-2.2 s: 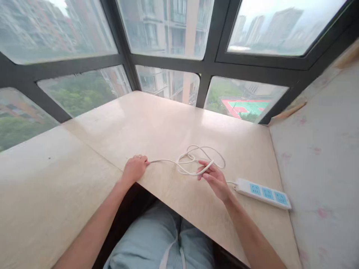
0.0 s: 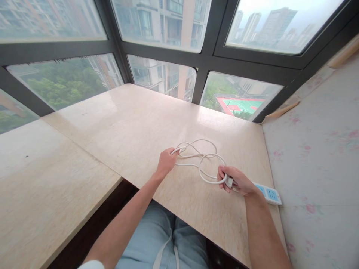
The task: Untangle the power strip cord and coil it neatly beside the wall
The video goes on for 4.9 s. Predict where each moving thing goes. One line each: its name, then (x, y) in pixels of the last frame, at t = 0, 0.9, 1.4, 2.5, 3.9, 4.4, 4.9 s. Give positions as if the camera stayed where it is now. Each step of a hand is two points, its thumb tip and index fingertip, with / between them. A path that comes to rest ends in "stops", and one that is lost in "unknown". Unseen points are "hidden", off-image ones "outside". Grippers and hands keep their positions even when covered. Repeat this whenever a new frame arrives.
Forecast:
white power strip with blue sockets and cord: (263, 192) (258, 192) (259, 190) (258, 191) (256, 197) (256, 197) (255, 195)
left hand: (179, 150)/(180, 156) (182, 160)/(178, 154) (192, 167)/(186, 155) (177, 181)/(177, 173) (155, 149)/(156, 151) (123, 140)/(120, 135) (111, 147)/(110, 144)
right hand: (221, 165)/(224, 178) (223, 156)/(222, 152) (219, 161)/(216, 161) (204, 165)/(204, 168) (188, 174)/(187, 172) (186, 173)/(188, 172) (192, 172)/(191, 170)

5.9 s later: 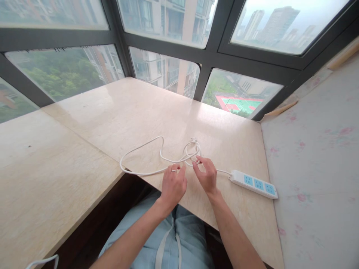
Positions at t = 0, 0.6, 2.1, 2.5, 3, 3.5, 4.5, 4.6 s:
left hand: (182, 176)/(185, 166) (183, 161)/(183, 160) (88, 147)/(85, 144) (75, 101)/(70, 99) (116, 136)/(119, 137) (148, 144)/(154, 136) (133, 136)/(136, 140) (135, 136)/(137, 141)
right hand: (195, 163)/(195, 157) (204, 158)/(208, 152) (209, 157)/(213, 151) (210, 157)/(213, 152) (206, 158)/(208, 154) (211, 161)/(207, 161) (222, 154)/(219, 154) (221, 154)/(218, 154)

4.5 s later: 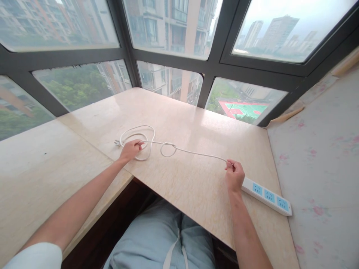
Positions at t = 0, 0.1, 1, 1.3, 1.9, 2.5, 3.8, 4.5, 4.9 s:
white power strip with blue sockets and cord: (265, 194) (265, 194) (258, 190) (254, 192) (248, 243) (212, 229) (215, 217) (220, 225) (216, 223)
left hand: (141, 144)/(143, 147) (142, 144)/(143, 148) (169, 150)/(171, 141) (169, 153)/(171, 142) (179, 154)/(178, 155) (189, 160)/(189, 161) (202, 184)/(202, 184) (204, 170)/(209, 167) (214, 176)/(218, 178)
right hand: (228, 161)/(226, 161) (228, 161)/(225, 162) (240, 186)/(249, 174) (241, 192)/(249, 186) (233, 221)/(240, 202) (199, 217)/(200, 197) (228, 201)/(220, 182) (216, 221)/(212, 194) (203, 215)/(206, 192)

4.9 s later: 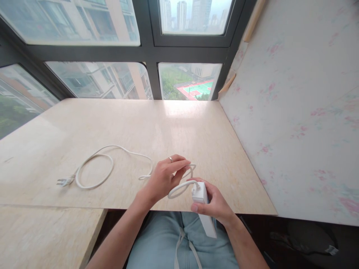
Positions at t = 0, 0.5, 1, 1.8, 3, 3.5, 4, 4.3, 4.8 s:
white power strip with blue sockets and cord: (204, 209) (203, 205) (199, 201) (228, 209) (196, 195) (194, 187) (186, 165) (185, 164) (125, 107)
left hand: (187, 167)/(192, 166) (186, 167)/(192, 169) (182, 172)/(187, 173) (178, 159)/(179, 162) (181, 171)/(177, 158) (187, 171)/(185, 170) (179, 157)/(175, 150) (175, 155)/(171, 149) (96, 128)/(101, 129)
right hand: (192, 208)/(189, 183) (198, 194)/(192, 173) (184, 193)/(185, 175) (204, 187)/(210, 174) (186, 174)/(187, 161) (183, 176)/(187, 163) (196, 167)/(194, 155) (200, 166)/(192, 162) (210, 162)/(209, 162)

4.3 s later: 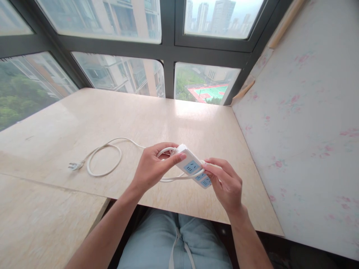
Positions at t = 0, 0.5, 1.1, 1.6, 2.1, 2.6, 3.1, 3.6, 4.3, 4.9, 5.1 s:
white power strip with blue sockets and cord: (194, 167) (142, 103) (119, 137) (143, 155) (165, 170) (172, 169) (172, 169) (174, 167) (184, 167) (189, 170) (192, 173)
left hand: (186, 156)/(181, 149) (113, 119)/(118, 121) (108, 158)/(106, 155) (134, 170)/(134, 168) (151, 177)/(156, 175) (158, 173)/(162, 172) (167, 177)/(159, 168) (180, 180)/(172, 164) (179, 172)/(182, 161) (189, 156)/(187, 163) (195, 157)/(190, 166)
right hand: (209, 171)/(201, 166) (218, 168)/(216, 168) (227, 163)/(234, 164) (226, 159)/(238, 158) (212, 146)/(214, 140) (208, 146)/(203, 144) (204, 151)/(204, 147) (203, 163)/(202, 155) (204, 156)/(208, 143) (205, 156)/(212, 144) (202, 158)/(203, 145)

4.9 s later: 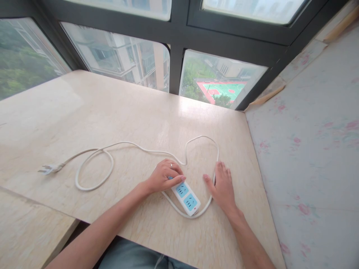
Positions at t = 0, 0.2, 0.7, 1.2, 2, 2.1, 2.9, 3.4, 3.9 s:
white power strip with blue sockets and cord: (183, 193) (187, 199) (197, 200) (198, 199) (203, 189) (205, 189) (206, 187) (197, 200) (181, 222)
left hand: (185, 178)/(182, 184) (193, 181)/(185, 190) (205, 186)/(198, 182) (197, 168)/(199, 169) (205, 209)/(196, 186) (206, 214)/(196, 186) (213, 197)/(206, 173) (192, 217)/(209, 193) (167, 235)/(203, 224)
right hand: (205, 175)/(216, 160) (201, 177)/(206, 160) (203, 183)/(206, 161) (189, 197)/(196, 166) (197, 184)/(212, 165) (199, 183)/(214, 166) (222, 168)/(219, 157) (216, 170)/(213, 162) (210, 184)/(207, 172)

